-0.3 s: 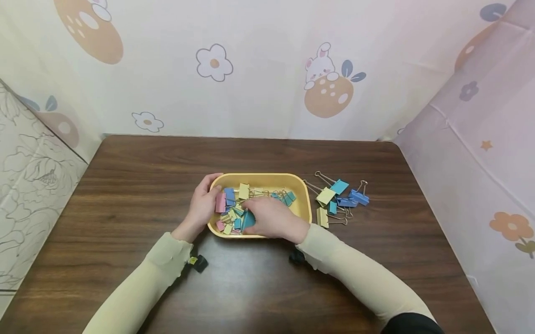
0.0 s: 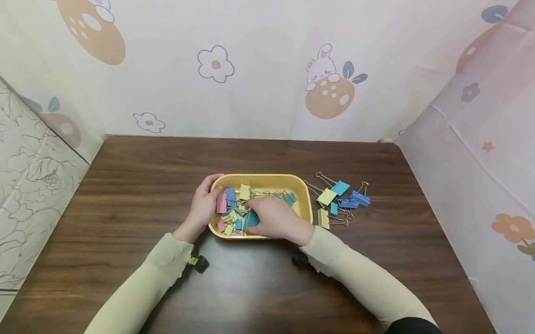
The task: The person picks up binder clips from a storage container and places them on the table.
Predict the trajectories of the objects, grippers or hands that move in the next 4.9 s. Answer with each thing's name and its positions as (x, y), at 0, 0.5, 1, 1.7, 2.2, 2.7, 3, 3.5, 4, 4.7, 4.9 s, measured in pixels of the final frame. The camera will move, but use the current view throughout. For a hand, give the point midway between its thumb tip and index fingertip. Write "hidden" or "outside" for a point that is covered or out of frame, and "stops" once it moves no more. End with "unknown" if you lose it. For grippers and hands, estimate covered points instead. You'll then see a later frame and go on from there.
large teal binder clip: (251, 219) (250, 211) (265, 191) (323, 181) (338, 211) (340, 232) stops
right hand: (252, 220) (255, 213) (273, 193) (332, 183) (347, 213) (347, 233) (346, 233) (334, 214) (295, 203) (269, 199) (267, 200)

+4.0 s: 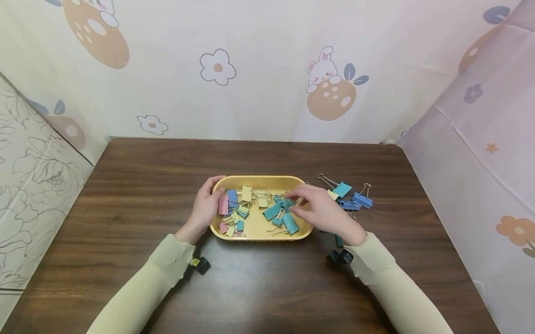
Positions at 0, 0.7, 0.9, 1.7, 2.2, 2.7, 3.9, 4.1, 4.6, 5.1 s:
large yellow binder clip: (262, 201) (262, 201) (261, 204) (259, 210) (262, 210) (277, 202) (355, 216) (354, 218) stops
right hand: (296, 205) (271, 200) (268, 201) (269, 208) (272, 209) (288, 205) (370, 219) (368, 219) (364, 220) (361, 210)

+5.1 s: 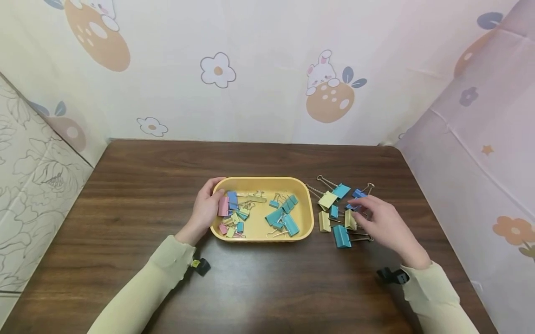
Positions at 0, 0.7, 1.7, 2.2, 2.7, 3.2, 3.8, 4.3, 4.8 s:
large yellow binder clip: (257, 199) (257, 199) (256, 197) (259, 198) (276, 190) (321, 196) (338, 215) (338, 220) (338, 221)
right hand: (359, 211) (289, 196) (270, 197) (271, 197) (291, 193) (338, 197) (356, 211) stops

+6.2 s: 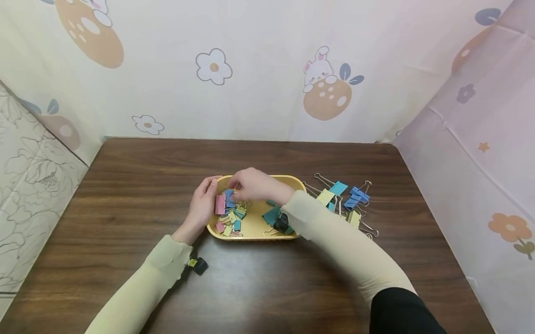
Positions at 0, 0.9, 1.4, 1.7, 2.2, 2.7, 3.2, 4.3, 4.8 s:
large pink binder clip: (220, 204) (225, 201) (244, 194) (256, 183) (284, 164) (308, 164) (309, 171) (314, 173) (313, 182)
small yellow binder clip: hidden hidden hidden hidden (290, 189) (303, 193) (291, 199) (280, 213) (280, 213)
right hand: (237, 194) (233, 206) (251, 199) (264, 186) (292, 170) (315, 169) (315, 174) (323, 174) (321, 182)

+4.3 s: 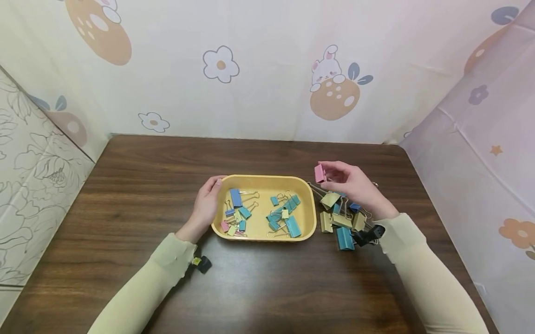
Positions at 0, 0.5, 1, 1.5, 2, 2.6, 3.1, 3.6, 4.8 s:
large pink binder clip: (320, 173) (318, 183) (314, 193) stops
small pink binder clip: (225, 226) (225, 226) (225, 226) (225, 226) (225, 226) (227, 228) hidden hidden (320, 200)
right hand: (329, 174) (326, 182) (325, 183) (289, 183) (238, 221) (239, 232) (241, 231) (255, 229) (326, 203)

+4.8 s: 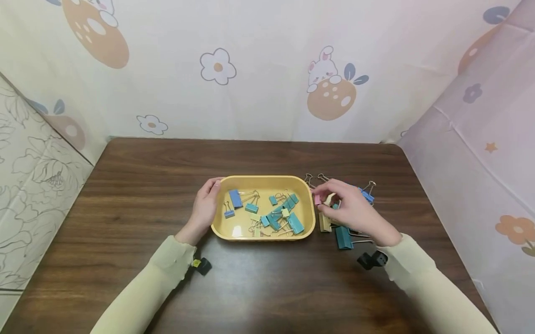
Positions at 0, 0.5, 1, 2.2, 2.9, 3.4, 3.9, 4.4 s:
small pink binder clip: (318, 199) (337, 210) (341, 215) hidden (343, 213) stops
right hand: (324, 202) (345, 212) (349, 217) (242, 202) (238, 217) (242, 216) stops

